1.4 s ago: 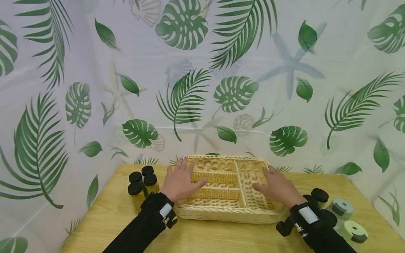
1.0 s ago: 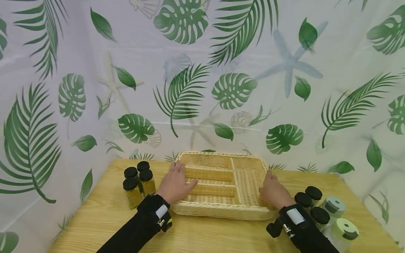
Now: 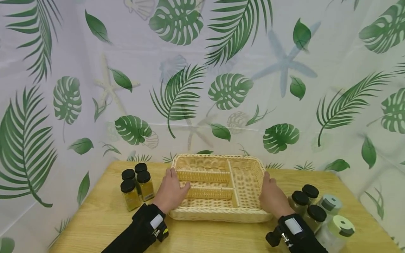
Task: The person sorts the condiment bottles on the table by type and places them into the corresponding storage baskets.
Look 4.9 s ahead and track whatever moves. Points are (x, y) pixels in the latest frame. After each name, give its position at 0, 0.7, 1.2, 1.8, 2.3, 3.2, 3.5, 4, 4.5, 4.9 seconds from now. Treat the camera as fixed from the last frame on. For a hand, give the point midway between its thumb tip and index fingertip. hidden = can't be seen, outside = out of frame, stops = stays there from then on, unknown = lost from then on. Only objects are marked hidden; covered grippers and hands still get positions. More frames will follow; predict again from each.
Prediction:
wicker divided basket: (218, 188) (220, 200) (220, 208) (219, 213) (220, 217) stops
black-lidded brown spice jar: (297, 203) (297, 203) (297, 203) (297, 203) (297, 203) (297, 203) (297, 203) (297, 203) (288, 203) (285, 201)
left hand: (189, 171) (187, 181) (186, 187) (185, 192) (185, 196) (177, 191) stops
right hand: (266, 178) (268, 188) (271, 195) (273, 201) (276, 205) (273, 204) (272, 202) (291, 187) stops

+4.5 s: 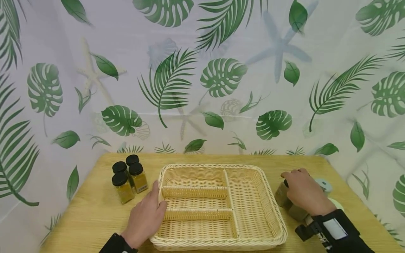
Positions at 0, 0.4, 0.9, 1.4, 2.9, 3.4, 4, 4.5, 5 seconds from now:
black-lidded brown spice jar: (282, 193) (280, 191) (275, 176) (234, 168) (175, 176) (174, 176) (175, 176) stops
right hand: (286, 178) (285, 176) (274, 165) (237, 156) (180, 166) (178, 168) (178, 165) (192, 164) (226, 166)

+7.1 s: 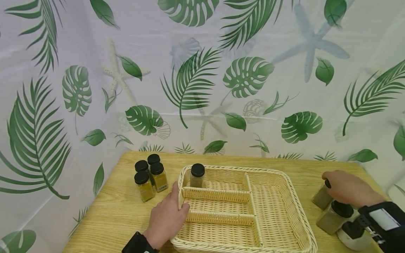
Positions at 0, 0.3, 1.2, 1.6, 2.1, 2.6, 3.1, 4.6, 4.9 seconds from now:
black-lidded brown spice jar: (323, 195) (321, 194) (310, 176) (285, 172) (246, 170) (228, 177) (219, 180) stops
right hand: (321, 180) (319, 178) (307, 165) (284, 160) (248, 161) (231, 166) (224, 170) (224, 171) (233, 170)

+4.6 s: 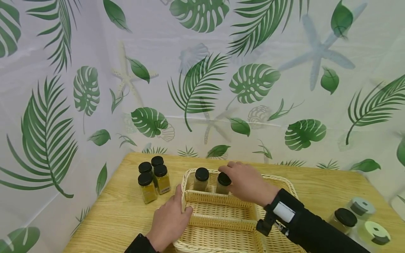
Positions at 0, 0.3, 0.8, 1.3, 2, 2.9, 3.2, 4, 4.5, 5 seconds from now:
black-lidded brown spice jar: (342, 221) (342, 221) (342, 221) (342, 221) (342, 221) (336, 225) (336, 224) (320, 195) (296, 183) (270, 175)
right hand: (228, 176) (237, 174) (257, 173) (279, 178) (310, 194) (330, 209) (330, 210) (317, 182) (294, 171) (270, 166)

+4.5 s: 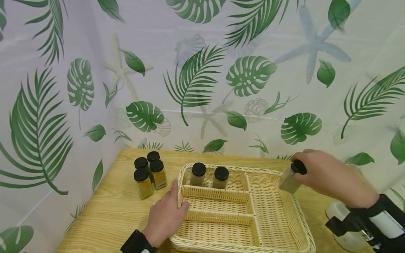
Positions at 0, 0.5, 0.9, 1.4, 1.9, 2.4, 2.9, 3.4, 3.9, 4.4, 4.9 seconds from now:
black-lidded brown spice jar: (292, 176) (266, 170) (249, 168) (241, 174) (239, 179) stops
right hand: (290, 165) (266, 160) (251, 159) (244, 165) (242, 174) (239, 172) (242, 171) (265, 175) (293, 176) (318, 181) (332, 188)

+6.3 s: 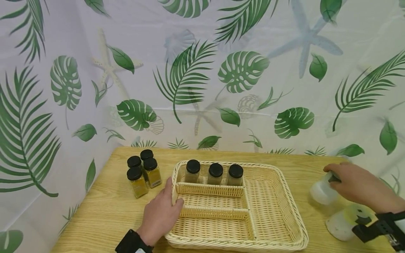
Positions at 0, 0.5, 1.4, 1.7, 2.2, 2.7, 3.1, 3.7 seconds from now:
white shaker with pale blue lid: (327, 188) (312, 177) (271, 178) (266, 181) stops
right hand: (322, 174) (307, 164) (270, 165) (265, 168) (260, 172) (260, 171) (268, 168) (300, 180)

